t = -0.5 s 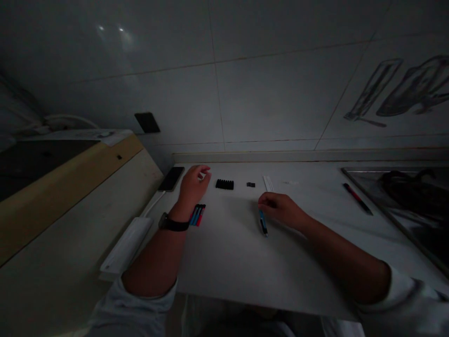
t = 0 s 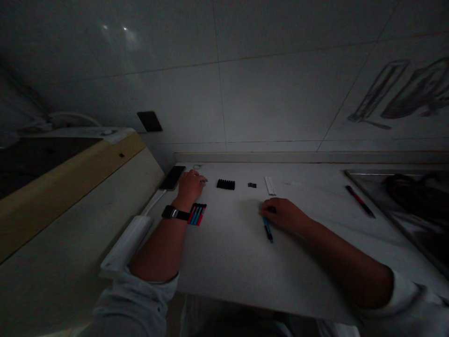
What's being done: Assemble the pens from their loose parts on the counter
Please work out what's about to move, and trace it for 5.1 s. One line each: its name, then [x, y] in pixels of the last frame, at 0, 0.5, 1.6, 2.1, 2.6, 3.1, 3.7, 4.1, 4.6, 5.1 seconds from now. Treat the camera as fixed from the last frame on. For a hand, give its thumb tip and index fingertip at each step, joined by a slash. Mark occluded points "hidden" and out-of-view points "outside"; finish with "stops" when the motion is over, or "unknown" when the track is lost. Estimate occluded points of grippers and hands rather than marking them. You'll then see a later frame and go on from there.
black pen grip section: hidden hidden hidden [253, 186] [250, 195] stops
small metal pen tip: hidden hidden [221, 177] [239, 190] [244, 195] [245, 196] hidden hidden hidden hidden
left hand: [203, 184]/[206, 181] [206, 183]/[207, 183] [219, 178]/[216, 176] [239, 191]/[236, 190] [243, 197]/[241, 195] [245, 199]/[243, 197] stops
right hand: [263, 212]/[263, 215] [265, 198]/[262, 198] [240, 187]/[238, 186] [260, 189]/[257, 187] [255, 198]/[253, 194] [256, 200]/[253, 198] [255, 199]/[255, 202] [253, 202]/[251, 194] [256, 201]/[255, 199] [256, 202]/[255, 198]

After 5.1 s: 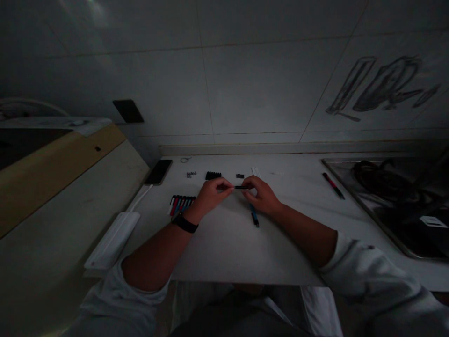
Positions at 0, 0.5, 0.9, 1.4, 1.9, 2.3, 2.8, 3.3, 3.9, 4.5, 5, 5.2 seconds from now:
thin white pen refill: hidden hidden hidden hidden hidden [250, 173] [253, 174] [250, 183] [244, 183] hidden hidden hidden
right hand: [243, 191]/[242, 187] [243, 191]/[243, 188] [242, 195]/[239, 192] [256, 173]/[254, 171] [254, 179]/[252, 172] [248, 181]/[245, 177] [250, 181]/[247, 181] [245, 183]/[243, 183] [242, 186]/[242, 186] [266, 178]/[261, 176] [269, 185]/[267, 185] [266, 188]/[265, 189]

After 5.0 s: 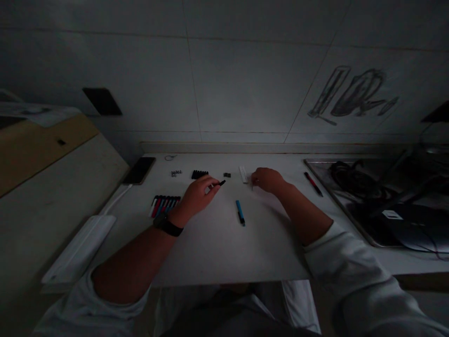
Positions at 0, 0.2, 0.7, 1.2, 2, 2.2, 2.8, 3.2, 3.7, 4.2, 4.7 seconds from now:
light blue pen barrel: [240, 213] [240, 213] [240, 213] [240, 213] [240, 213] [240, 213] [241, 211] [239, 173] [240, 173] [234, 182] [231, 183]
black pen grip section: [221, 183] [221, 183] [221, 185] [221, 185] [222, 187] [221, 184] [216, 180] [214, 176] [216, 178] [221, 183] [221, 184]
left hand: [218, 186]/[219, 186] [218, 187]/[219, 186] [219, 188]/[218, 187] [219, 189]/[218, 187] [220, 190]/[219, 188] [218, 188]/[217, 187] [214, 185]/[213, 184] [211, 181]/[211, 179] [213, 182]/[213, 180] [218, 186]/[218, 185] [218, 186]/[218, 187]
right hand: [255, 184]/[253, 184] [253, 187]/[251, 188] [237, 182]/[234, 184] [238, 181]/[235, 183] [234, 186]/[234, 186] [233, 182]/[234, 177] [234, 203]/[240, 205] [238, 173]/[237, 172] [239, 175]/[235, 173] [232, 183]/[229, 181] [232, 183]/[229, 182]

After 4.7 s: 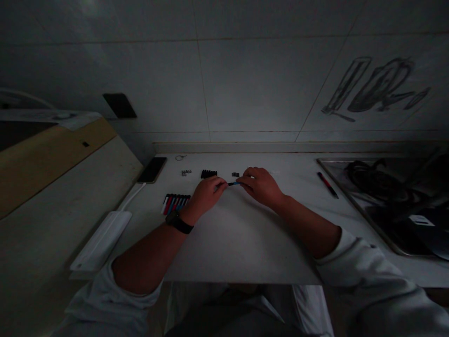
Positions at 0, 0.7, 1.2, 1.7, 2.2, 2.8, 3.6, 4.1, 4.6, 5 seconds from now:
light blue pen barrel: [240, 183] [239, 184] [240, 185] [240, 185] [240, 186] [240, 185] [239, 178] [259, 162] [266, 161] [267, 159]
black pen grip section: [230, 183] [229, 184] [229, 185] [228, 185] [230, 186] [231, 186] [226, 178] [253, 177] [261, 176] [262, 175]
small metal pen tip: hidden hidden hidden hidden hidden hidden hidden [250, 185] [259, 185] [260, 184]
left hand: [227, 185]/[227, 187] [224, 182]/[223, 187] [227, 187]/[226, 185] [228, 187]/[227, 184] [226, 185]/[226, 188] [227, 188]/[227, 186] [222, 180]/[222, 180] [229, 190]/[231, 189] stops
right hand: [241, 183]/[238, 181] [240, 185]/[237, 182] [241, 185]/[237, 183] [241, 185]/[237, 183] [241, 187]/[236, 184] [241, 186]/[237, 184] [243, 181]/[243, 177] [262, 157]/[262, 152] [265, 155]/[269, 146] [267, 154]/[270, 145]

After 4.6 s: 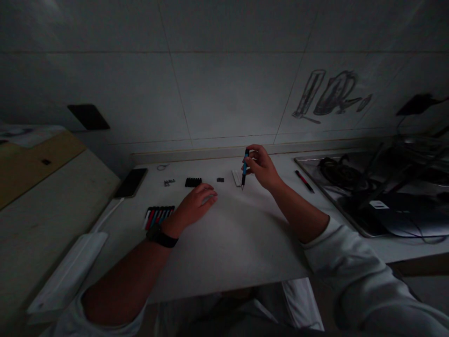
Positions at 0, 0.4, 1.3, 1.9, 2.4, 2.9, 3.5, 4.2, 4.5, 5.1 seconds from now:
light blue pen barrel: [246, 165] [246, 163] [284, 160] [300, 173] [297, 178] [298, 179] [299, 179] stops
black pen grip section: [243, 180] [243, 178] [281, 174] [302, 185] hidden hidden hidden hidden [309, 190] [309, 190]
small metal pen tip: [242, 188] [243, 187] [280, 181] hidden hidden hidden hidden hidden hidden hidden
left hand: [215, 198]/[218, 196] [216, 199]/[218, 199] [216, 200]/[217, 200] [215, 200]/[217, 198] [216, 200]/[217, 199] [215, 201]/[217, 199] [216, 201]/[218, 200] [212, 196]/[213, 194] [196, 185]/[198, 183] [171, 205]/[169, 199]
right hand: [245, 159]/[248, 150] [246, 158]/[249, 149] [282, 153]/[285, 147] [295, 169]/[297, 162] [293, 176]/[295, 173] [298, 177]/[297, 175] [297, 175]/[297, 173] [301, 156]/[298, 151] [249, 174]/[242, 173] [225, 200]/[218, 192]

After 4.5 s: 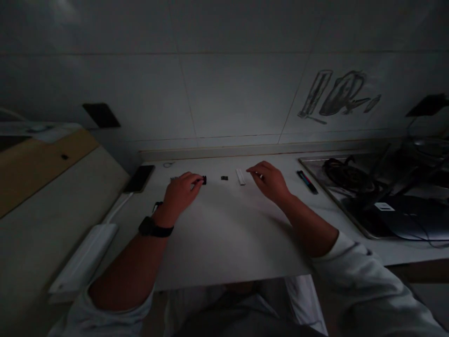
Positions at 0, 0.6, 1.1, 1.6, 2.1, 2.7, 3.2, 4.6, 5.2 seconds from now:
red pen barrel: hidden [176, 214] [182, 213] [213, 208] [215, 190] [214, 188] [216, 192] [221, 198] [225, 198]
left hand: [202, 182]/[203, 180] [176, 202]/[175, 195] [184, 207]/[176, 207] [210, 209]/[213, 209] [219, 195]/[217, 184] [216, 186]/[212, 186] [219, 190]/[217, 188] [224, 198]/[223, 198] [227, 203]/[228, 202]
right hand: [253, 173]/[246, 172] [229, 198]/[222, 190] [229, 197]/[222, 187] [226, 203]/[221, 199] [223, 202]/[221, 201] [222, 200]/[222, 201] [273, 172]/[269, 168] [254, 178]/[254, 177] [233, 194]/[232, 195]

